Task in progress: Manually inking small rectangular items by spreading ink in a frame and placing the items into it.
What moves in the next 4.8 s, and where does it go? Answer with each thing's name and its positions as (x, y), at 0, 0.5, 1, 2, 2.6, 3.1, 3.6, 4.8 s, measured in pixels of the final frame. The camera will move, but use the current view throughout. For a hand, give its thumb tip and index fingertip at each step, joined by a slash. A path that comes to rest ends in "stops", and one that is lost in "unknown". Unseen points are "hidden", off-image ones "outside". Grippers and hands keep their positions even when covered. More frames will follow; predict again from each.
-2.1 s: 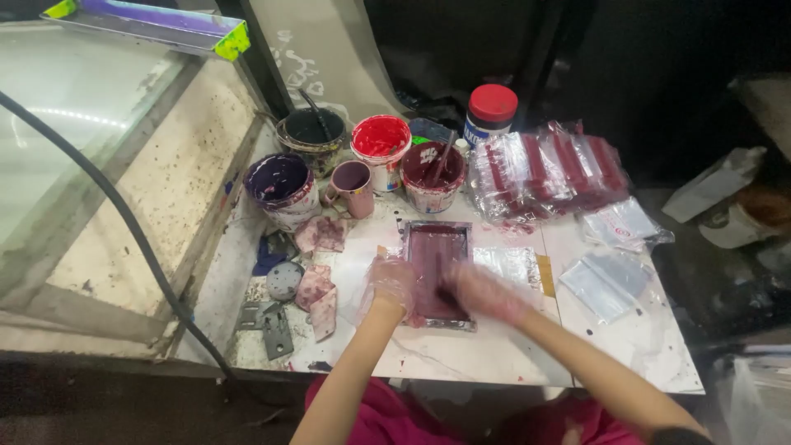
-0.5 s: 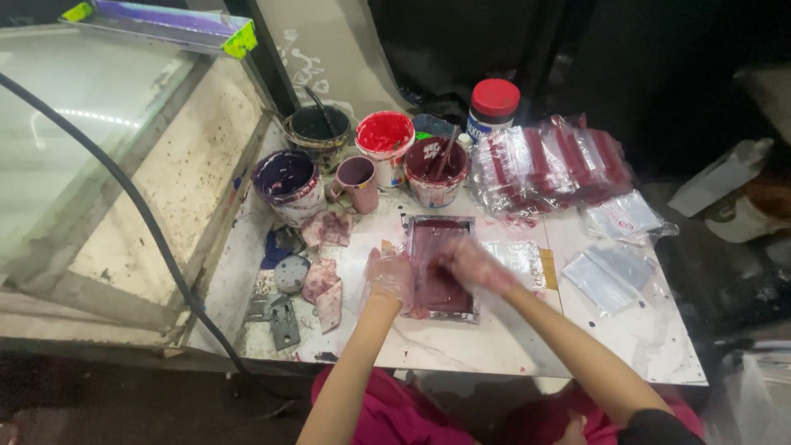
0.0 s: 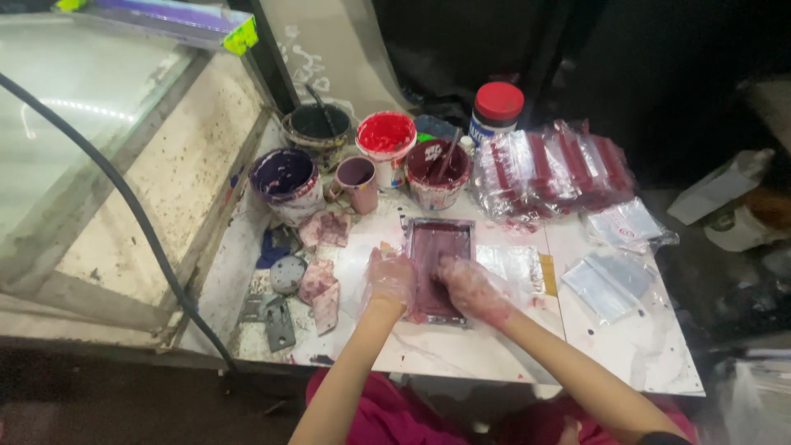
small ink-covered screen printing frame: (440, 271) (439, 266) (436, 268) (436, 264) (401, 261) (440, 269) (461, 264) (474, 269)
small orange squeegee: (440, 277) (443, 308) (438, 309) (434, 307) (397, 307) (440, 319) (467, 310) (474, 311)
left hand: (408, 271)/(410, 268) (415, 287)/(412, 273) (406, 297)/(397, 295) (405, 293)/(399, 292) (379, 293)/(368, 300) (415, 294)/(407, 301) (434, 288)/(429, 293) (442, 287)/(434, 293)
right hand: (449, 282)/(442, 284) (434, 318)/(430, 303) (519, 262)/(496, 251) (521, 260)/(497, 249) (521, 258)/(498, 250) (563, 280)/(531, 262) (528, 287)/(510, 278) (550, 283)/(523, 272)

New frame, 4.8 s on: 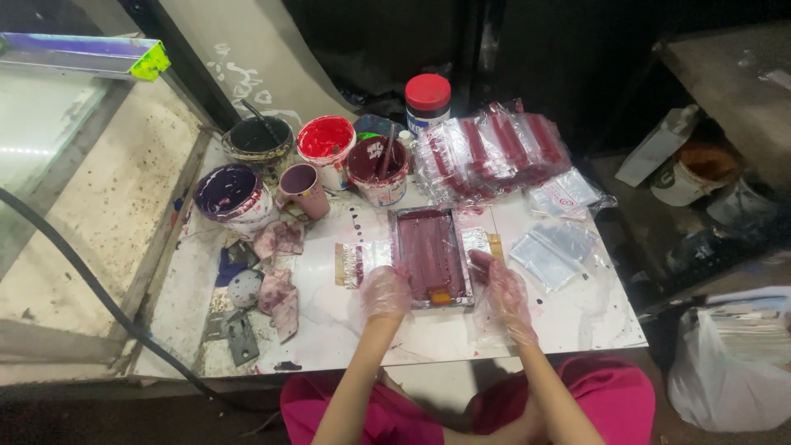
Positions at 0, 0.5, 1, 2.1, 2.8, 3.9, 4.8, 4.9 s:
small orange squeegee: (440, 297) (438, 296) (435, 271) (449, 290) (439, 225) (443, 288) (446, 291) (437, 255)
left hand: (406, 279)/(401, 286) (415, 309)/(395, 255) (421, 311)/(396, 266) (401, 282)/(397, 270) (403, 265)/(400, 273) (408, 252)/(398, 275) (409, 267)/(399, 271) (404, 270)/(397, 267)
right hand: (494, 259)/(471, 252) (438, 307)/(439, 302) (430, 270)/(433, 279) (462, 284)/(450, 291) (437, 223)/(447, 228) (452, 284)/(450, 288) (452, 285)/(450, 291) (442, 251)/(445, 259)

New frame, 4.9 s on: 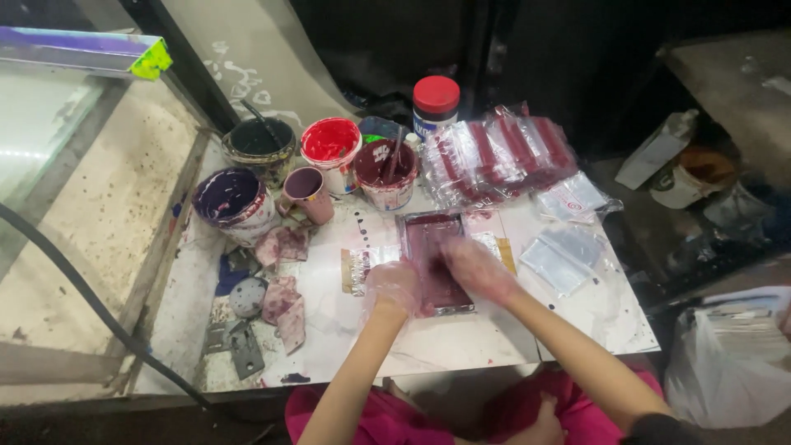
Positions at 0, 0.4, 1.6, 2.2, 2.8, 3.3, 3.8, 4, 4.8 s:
small orange squeegee: (439, 260) (440, 277) (433, 228) (444, 286) (434, 246) (431, 236) (425, 232) (432, 278) (440, 226)
left hand: (413, 278)/(405, 274) (416, 277)/(408, 273) (413, 260)/(405, 284) (423, 287)/(405, 271) (412, 267)/(407, 280) (412, 280)/(405, 278) (408, 278)/(407, 285) (410, 281)/(409, 284) (409, 285)/(410, 287)
right hand: (448, 256)/(450, 264) (442, 283)/(431, 274) (434, 227)/(431, 233) (455, 260)/(471, 260) (428, 242)/(424, 255) (430, 239)/(428, 247) (425, 230)/(427, 240) (445, 269)/(440, 282) (445, 227)/(446, 230)

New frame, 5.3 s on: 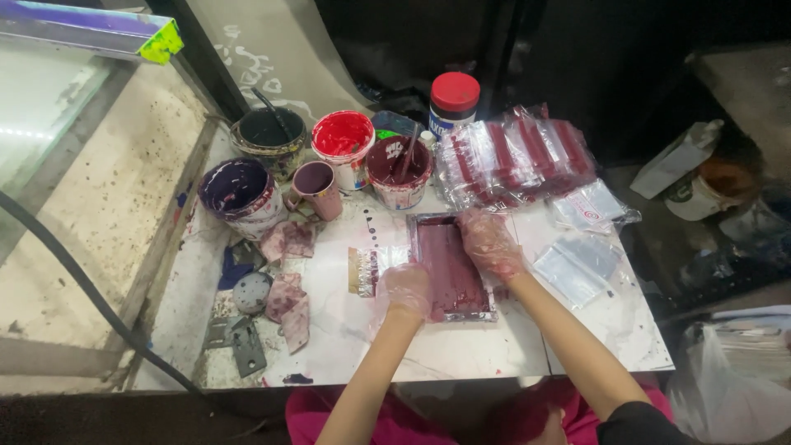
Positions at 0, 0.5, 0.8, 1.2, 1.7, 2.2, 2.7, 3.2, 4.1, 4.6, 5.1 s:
small orange squeegee: (460, 225) (449, 221) (445, 219) (442, 250) (438, 230) (447, 300) (461, 224) (454, 296) (450, 297) (447, 264) (438, 275)
left hand: (413, 286)/(414, 287) (417, 286)/(416, 288) (417, 289)/(419, 286) (423, 281)/(423, 285) (424, 280)/(418, 280) (419, 277)/(414, 283) (421, 270)/(413, 284) (430, 287)/(412, 276) (414, 253)/(415, 275) (427, 284)/(420, 288) (439, 294)/(407, 253)
right hand: (455, 221)/(458, 223) (448, 221)/(449, 225) (442, 219)/(440, 220) (442, 239)/(442, 247) (435, 232)/(439, 241) (463, 295)/(445, 290) (473, 195)/(471, 200) (467, 280)/(462, 290) (455, 279)/(451, 288) (451, 256)/(445, 257) (452, 281)/(440, 289)

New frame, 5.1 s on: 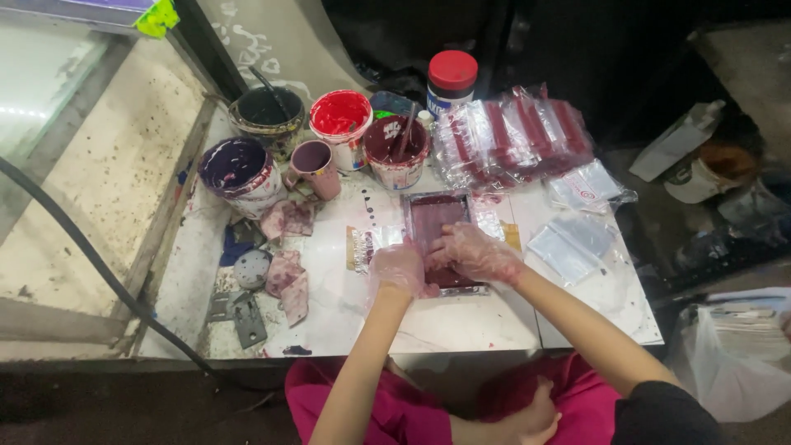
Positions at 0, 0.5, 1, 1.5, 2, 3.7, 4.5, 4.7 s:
small orange squeegee: (435, 260) (468, 275) (439, 221) (447, 234) (450, 278) (446, 280) (449, 287) (449, 287)
left hand: (436, 279)/(405, 238) (426, 252)/(409, 261) (415, 255)/(409, 263) (417, 252)/(411, 265) (417, 257)/(413, 270) (416, 251)/(413, 262) (426, 256)/(413, 273) (416, 268)/(407, 273)
right hand: (448, 266)/(437, 273) (481, 273)/(463, 284) (436, 229)/(435, 231) (448, 232)/(442, 238) (457, 266)/(448, 277) (459, 262)/(461, 272) (531, 234)/(501, 224) (526, 233)/(501, 227)

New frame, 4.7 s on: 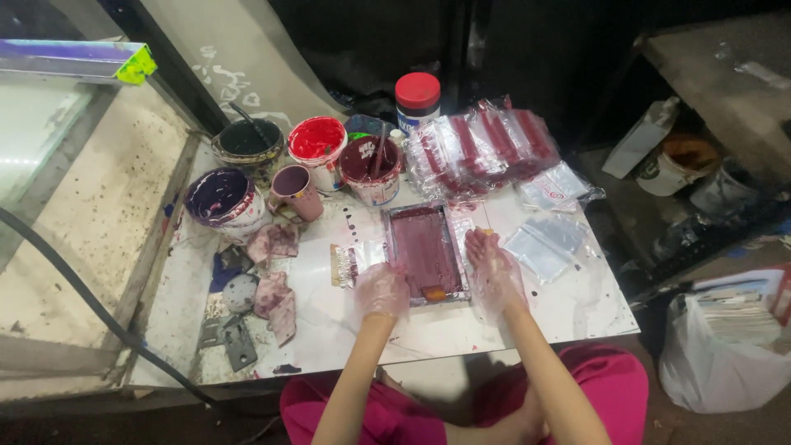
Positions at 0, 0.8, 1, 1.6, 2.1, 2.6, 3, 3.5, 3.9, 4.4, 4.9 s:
small ink-covered screen printing frame: (425, 253) (424, 251) (423, 249) (371, 259) (459, 244) (461, 245) stops
small orange squeegee: (434, 293) (430, 293) (427, 291) (374, 307) (468, 287) (471, 287) stops
left hand: (402, 278)/(394, 283) (401, 276)/(396, 283) (400, 270)/(395, 280) (351, 297)/(348, 301) (434, 282)/(427, 279) (433, 283)/(427, 279) (436, 282)/(430, 281) (437, 283)/(436, 285) (439, 283)/(432, 280) (450, 274)/(428, 277) (465, 308)/(432, 261)
right hand: (499, 234)/(477, 231) (494, 243)/(475, 235) (495, 243)/(476, 234) (515, 245)/(487, 237) (528, 258)/(501, 248) (519, 261)/(503, 254) (511, 262)/(498, 258) (518, 265)/(502, 260) (513, 264)/(502, 260) (493, 283)/(486, 269) (476, 284)/(479, 283)

